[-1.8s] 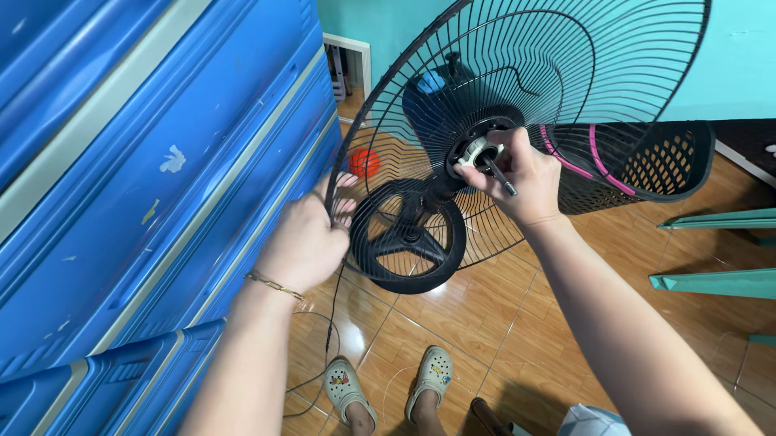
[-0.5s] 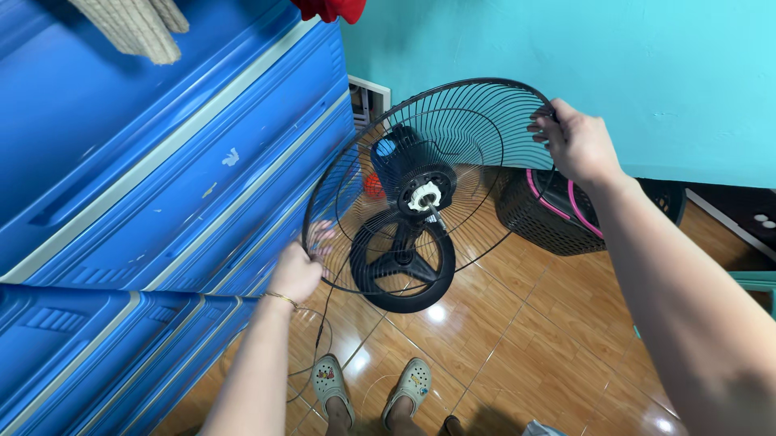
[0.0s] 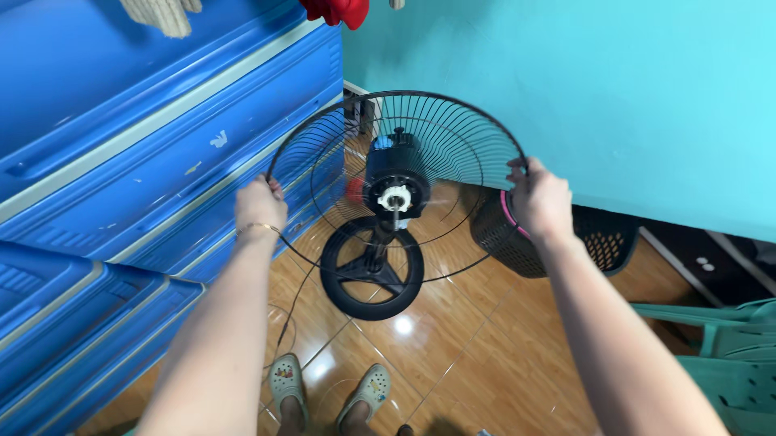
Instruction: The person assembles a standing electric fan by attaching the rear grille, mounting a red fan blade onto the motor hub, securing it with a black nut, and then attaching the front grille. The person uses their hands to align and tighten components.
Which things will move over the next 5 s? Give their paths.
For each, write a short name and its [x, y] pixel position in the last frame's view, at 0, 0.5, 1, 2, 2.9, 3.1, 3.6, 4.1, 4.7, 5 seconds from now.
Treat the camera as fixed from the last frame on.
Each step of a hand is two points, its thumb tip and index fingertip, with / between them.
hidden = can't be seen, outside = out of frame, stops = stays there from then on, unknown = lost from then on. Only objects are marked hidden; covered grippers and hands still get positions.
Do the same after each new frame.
black standing fan with rear wire grille: [396, 188] [345, 216] [327, 249] [343, 277] [352, 250] [367, 242] [368, 224] [405, 219] [386, 230] [332, 236]
white plastic grille lock nut: [395, 199] [395, 199] [395, 199] [395, 199] [395, 199] [395, 199] [395, 199] [396, 239] [378, 241] [317, 250]
left hand: [273, 194]/[274, 191] [217, 220]/[209, 202] [235, 262]/[195, 219] [137, 383]/[162, 336] [231, 238]/[218, 219] [243, 238]/[237, 245] [247, 242]/[243, 226] [311, 293]/[320, 241] [284, 235]/[317, 193] [231, 195]/[267, 174]
right hand: [516, 169]/[512, 165] [463, 211]/[465, 203] [426, 250]/[448, 210] [446, 296]/[478, 255] [470, 264]/[470, 261] [488, 248]/[487, 244] [489, 218]/[490, 212] [402, 244]/[441, 202] [394, 247]/[411, 239] [349, 256]/[354, 238]

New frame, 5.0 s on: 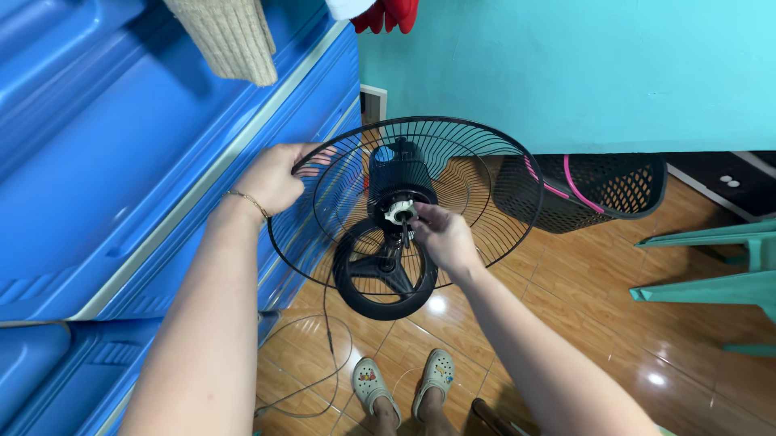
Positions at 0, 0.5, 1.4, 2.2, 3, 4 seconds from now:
black standing fan with rear wire grille: [403, 203] [398, 210] [393, 206] [397, 207] [401, 205] [390, 231]
white plastic grille lock nut: [400, 213] [394, 216] [394, 216] [398, 216] [399, 215] [391, 233]
left hand: [303, 178]/[332, 153] [302, 175]/[319, 152] [298, 183]/[313, 152] [316, 156]/[319, 155] [316, 152]/[319, 151] [304, 234]/[269, 199]
right hand: [413, 224]/[413, 208] [398, 207]/[420, 239] [402, 204]/[406, 232] [401, 200]/[424, 233] [403, 203]/[418, 228] [389, 244]/[392, 266]

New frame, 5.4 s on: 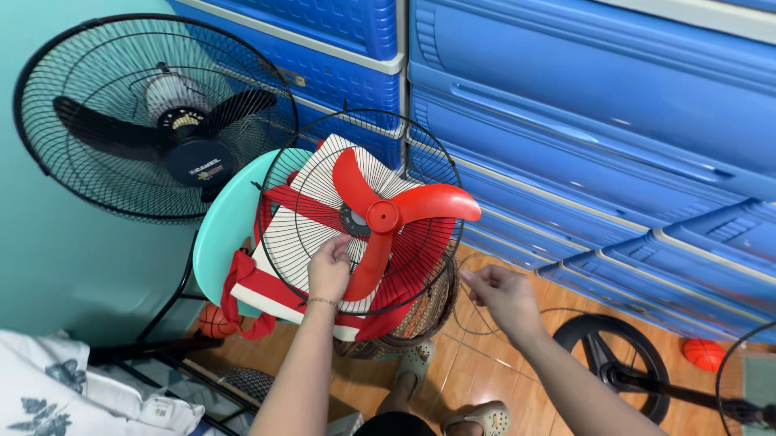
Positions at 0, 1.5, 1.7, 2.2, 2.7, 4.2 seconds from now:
red three-blade fan propeller: [383, 217] [670, 306] [758, 376] outside outside outside
left hand: [344, 254]/[348, 235] [599, 261]/[619, 240] [670, 298]/[703, 280] outside [705, 376]/[696, 349] outside
right hand: [468, 274]/[466, 280] [655, 340]/[720, 306] [728, 408]/outside outside outside outside

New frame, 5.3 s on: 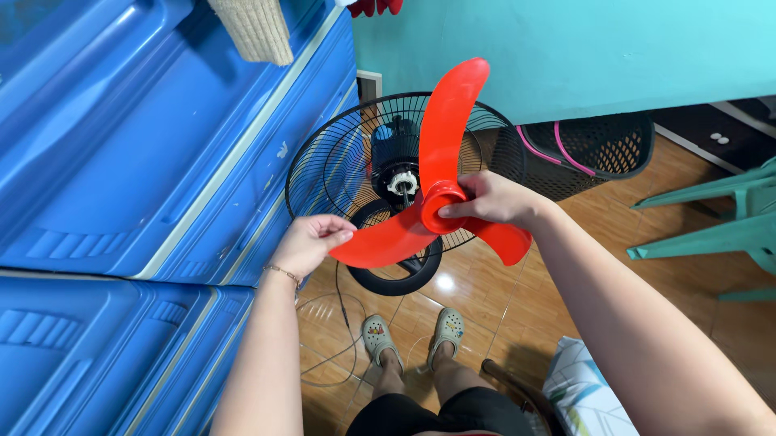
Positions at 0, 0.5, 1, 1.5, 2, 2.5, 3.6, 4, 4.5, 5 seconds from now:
red three-blade fan propeller: [444, 208] [417, 226] [403, 254] [388, 273] [408, 253] [413, 219] [410, 204] [409, 204] [412, 202] [416, 196]
left hand: [349, 234]/[353, 231] [328, 267]/[330, 250] [330, 300]/[343, 278] [341, 302]/[347, 293] [391, 243]/[394, 243] [390, 216]/[394, 212] [385, 197]/[390, 194] [384, 196]/[390, 195] [386, 197]/[392, 193] [404, 209]/[395, 193]
right hand: [444, 217]/[440, 204] [474, 241]/[464, 223] [459, 264]/[447, 250] [393, 283]/[401, 256] [417, 261]/[418, 233] [427, 225]/[421, 202] [422, 209]/[417, 189] [419, 210]/[419, 191] [425, 203]/[425, 189] [431, 197]/[423, 171]

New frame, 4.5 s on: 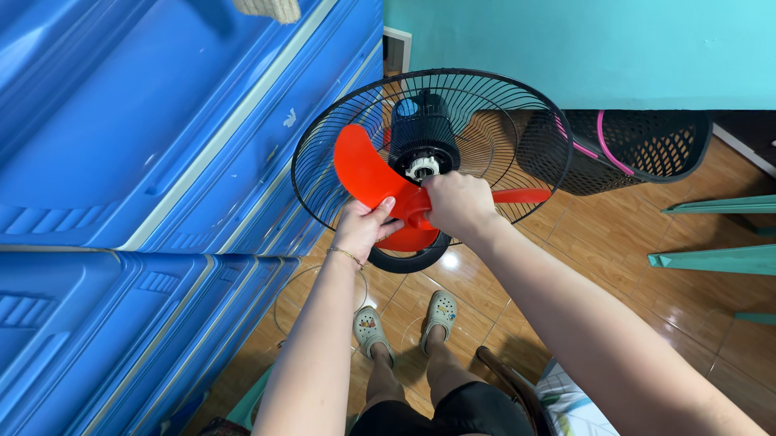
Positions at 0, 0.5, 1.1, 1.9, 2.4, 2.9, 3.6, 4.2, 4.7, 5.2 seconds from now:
left hand: [389, 199]/[396, 195] [407, 216]/[400, 195] [410, 212]/[406, 201] [379, 222]/[369, 220] [440, 94]/[438, 80] [439, 102]/[430, 88] [420, 218]/[408, 195] [425, 207]/[411, 196] [419, 208]/[406, 193] [422, 213]/[404, 203]
right hand: [432, 214]/[433, 198] [439, 214]/[435, 186] [435, 213]/[443, 206] [447, 224]/[450, 211] [430, 209]/[432, 180] [441, 220]/[441, 177] [433, 217]/[436, 175] [431, 213]/[439, 185] [437, 216]/[427, 199] [425, 178]/[422, 188]

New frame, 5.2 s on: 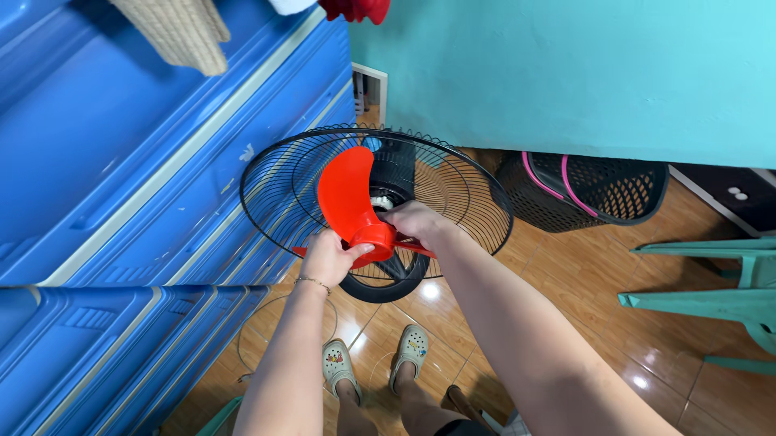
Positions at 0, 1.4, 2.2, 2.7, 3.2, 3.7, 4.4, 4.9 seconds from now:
black standing fan with rear wire grille: [380, 196] [380, 196] [373, 214] [374, 216] [374, 204] [374, 204] [374, 204] [363, 215]
red three-blade fan propeller: [373, 239] [365, 254] [361, 251] [367, 250] [368, 246] [373, 239] [366, 239] [377, 246]
left hand: [372, 250]/[357, 238] [278, 188]/[271, 155] [294, 174]/[319, 141] [293, 184]/[320, 143] [331, 245]/[320, 220] [357, 254]/[354, 236] [350, 255]/[343, 222] [358, 159]/[356, 130]
right hand: [378, 215]/[377, 224] [364, 264]/[379, 243] [355, 265]/[376, 236] [366, 260]/[377, 234] [383, 272]/[379, 274] [373, 241]/[365, 249] [371, 251]/[368, 257] [380, 239]/[376, 245]

